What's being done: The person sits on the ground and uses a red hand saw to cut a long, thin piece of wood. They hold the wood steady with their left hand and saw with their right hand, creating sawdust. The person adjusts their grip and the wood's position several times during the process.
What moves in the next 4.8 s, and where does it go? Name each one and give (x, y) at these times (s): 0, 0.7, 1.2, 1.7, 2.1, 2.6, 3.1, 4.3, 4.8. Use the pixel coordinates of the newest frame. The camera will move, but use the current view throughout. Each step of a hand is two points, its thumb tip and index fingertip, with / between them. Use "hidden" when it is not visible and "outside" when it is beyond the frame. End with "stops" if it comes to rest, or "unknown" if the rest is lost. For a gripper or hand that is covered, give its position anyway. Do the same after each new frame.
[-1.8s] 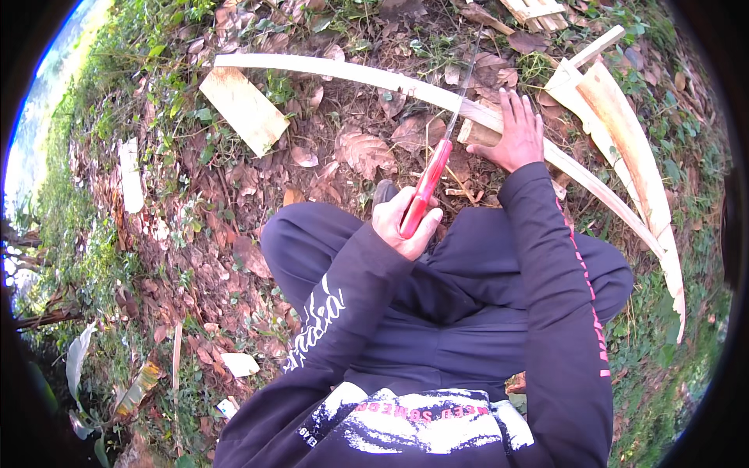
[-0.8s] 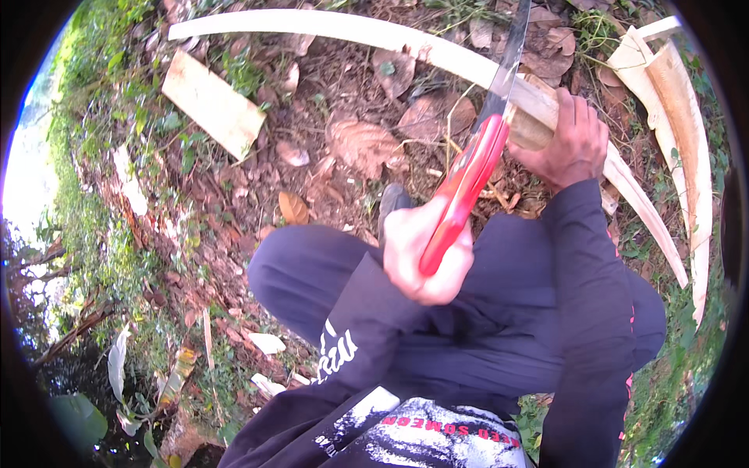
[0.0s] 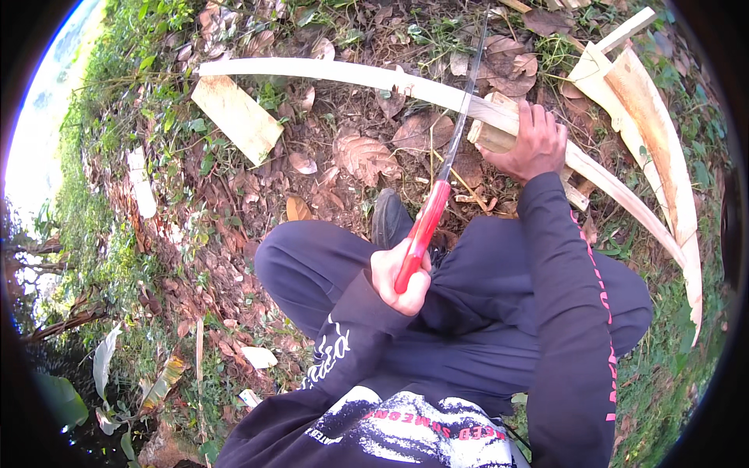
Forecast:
red-handled hand saw: (440, 191) (426, 216) (445, 149) (452, 111) (452, 140) (456, 157) (449, 146) (426, 177) (431, 174)
long thin wood strip: (477, 108) (486, 108) (487, 110) (486, 107) (491, 89) (486, 105) (484, 100) (487, 97) (494, 90)
left hand: (419, 274)/(426, 268) (403, 286)/(411, 284) (428, 211)/(430, 207) (439, 187)/(442, 188) (436, 218)/(439, 218) (439, 242)/(442, 238) (438, 212)/(445, 216) (402, 206)/(411, 249) (404, 212)/(404, 254)
right hand: (491, 147)/(523, 104) (493, 140)/(527, 97) (490, 146)/(522, 101) (486, 144)/(518, 98) (490, 127)/(528, 91) (495, 131)/(532, 94) (529, 87)/(538, 106) (530, 100)/(539, 116) (538, 90)/(548, 108)

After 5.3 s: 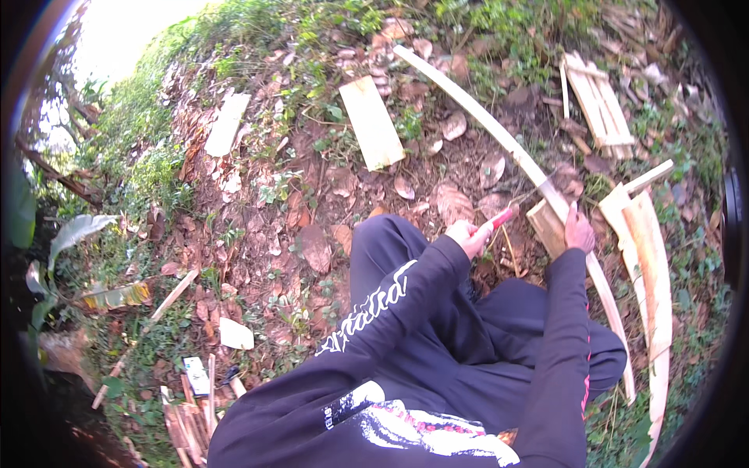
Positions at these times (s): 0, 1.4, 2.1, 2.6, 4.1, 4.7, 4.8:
red-handled hand saw: (509, 214) (515, 194) (518, 205) (516, 230) (493, 256) (496, 258) (500, 255)
long thin wood strip: (552, 195) (556, 209) (559, 200) (554, 215) (544, 226) stops
left hand: (492, 226)/(479, 252) (512, 208)/(496, 220) (500, 226)/(496, 234) (493, 266)/(489, 263) (469, 285)/(463, 294) (469, 288)/(464, 295) (476, 281)/(472, 291)
right hand: (573, 203)/(578, 216) (586, 293)/(620, 264) (571, 254)/(590, 232) (570, 269)/(590, 247) (603, 295)/(600, 305) (597, 282)/(592, 291) (597, 281)/(592, 291)

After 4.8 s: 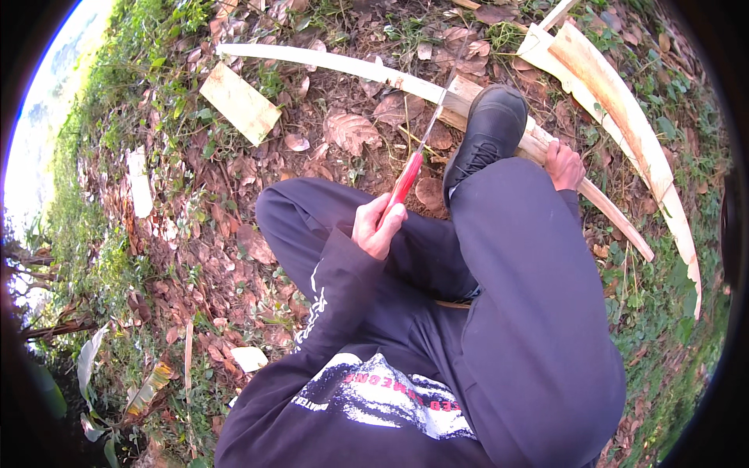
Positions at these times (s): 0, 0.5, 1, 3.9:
red-handled hand saw: (415, 161) (426, 154) (427, 143) (430, 121)
left hand: (400, 203)/(404, 214) (403, 191)/(408, 211) (403, 193)/(406, 217) (420, 173)/(415, 187)

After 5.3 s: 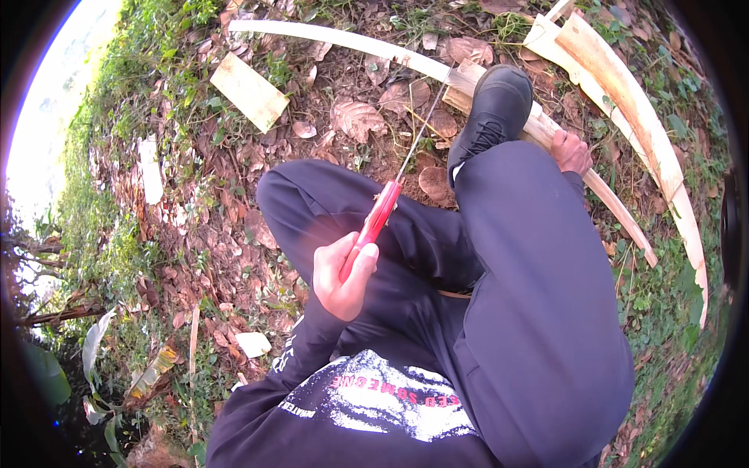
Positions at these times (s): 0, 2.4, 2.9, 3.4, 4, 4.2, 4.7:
red-handled hand saw: (391, 191) (419, 141) (396, 180) (404, 165) (439, 72) (397, 155) (409, 152)
left hand: (380, 233)/(378, 254) (411, 188)/(403, 202) (387, 223)/(385, 236) (385, 203)/(389, 211) (419, 121)/(419, 135) (390, 184)/(396, 184) (397, 185)/(398, 191)

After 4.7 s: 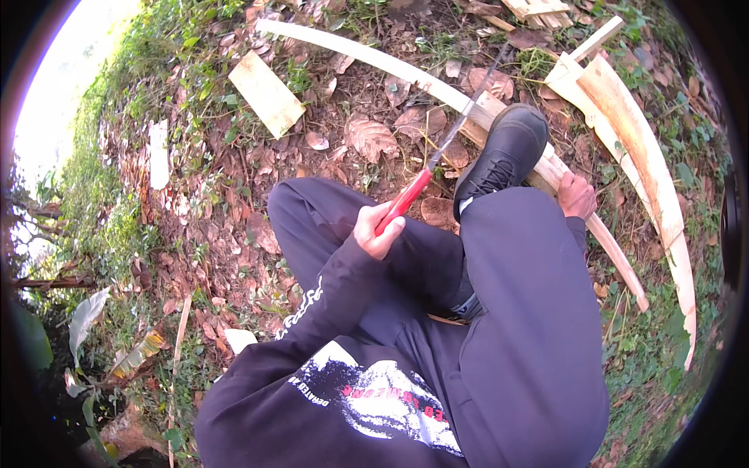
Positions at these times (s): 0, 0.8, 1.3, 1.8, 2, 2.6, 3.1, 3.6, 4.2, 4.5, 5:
red-handled hand saw: (424, 178) (358, 118) (381, 131) (402, 130) (428, 137) (434, 142) (434, 156) (418, 176) (438, 132) (438, 136) (447, 117)
long thin wood strip: (480, 115) (482, 102) (496, 109) (494, 109) (494, 109) (485, 106) (485, 104) (484, 99) (476, 98) stops
left hand: (407, 209)/(407, 214) (343, 221)/(355, 206) (354, 225)/(365, 215) (373, 213)/(387, 209) (400, 195)/(409, 204) (412, 191)/(416, 199) (410, 201)/(413, 210) (394, 213)/(398, 224) (414, 167)/(415, 185) (410, 171)/(414, 185) (419, 153)/(421, 166)
right hand: (572, 172)/(575, 183) (567, 191)/(579, 175) (576, 185)/(581, 171) (584, 186)/(585, 184) (581, 179)/(584, 180) (574, 158)/(575, 167) (575, 160)/(577, 168) (574, 161)/(575, 165) (571, 161)/(571, 167) stops

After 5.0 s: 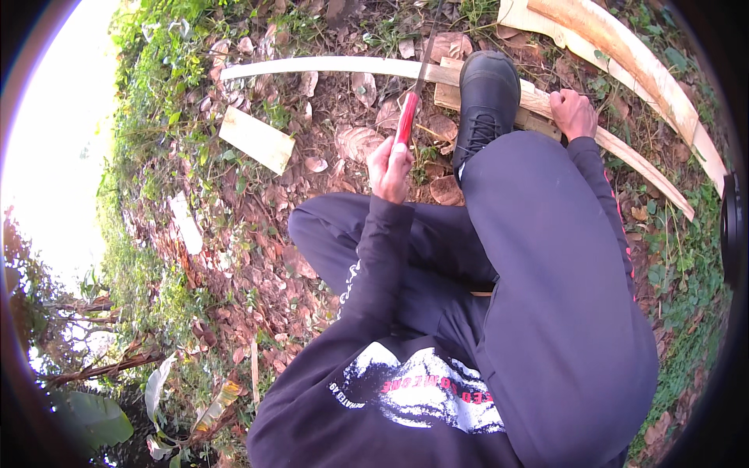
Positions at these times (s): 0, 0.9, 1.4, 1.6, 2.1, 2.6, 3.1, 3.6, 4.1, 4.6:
red-handled hand saw: (411, 102) (405, 129) (411, 113) (408, 139) (409, 130) (413, 113) (414, 115) (421, 93) (412, 101) (414, 95)
left hand: (399, 146)/(407, 157) (395, 177)/(405, 187) (403, 155)/(412, 170) (399, 178)/(410, 184) (399, 166)/(408, 182) (402, 159)/(411, 174) (400, 161)/(409, 176) (413, 141)/(421, 155) (422, 140)/(423, 152) (418, 139)/(422, 148)

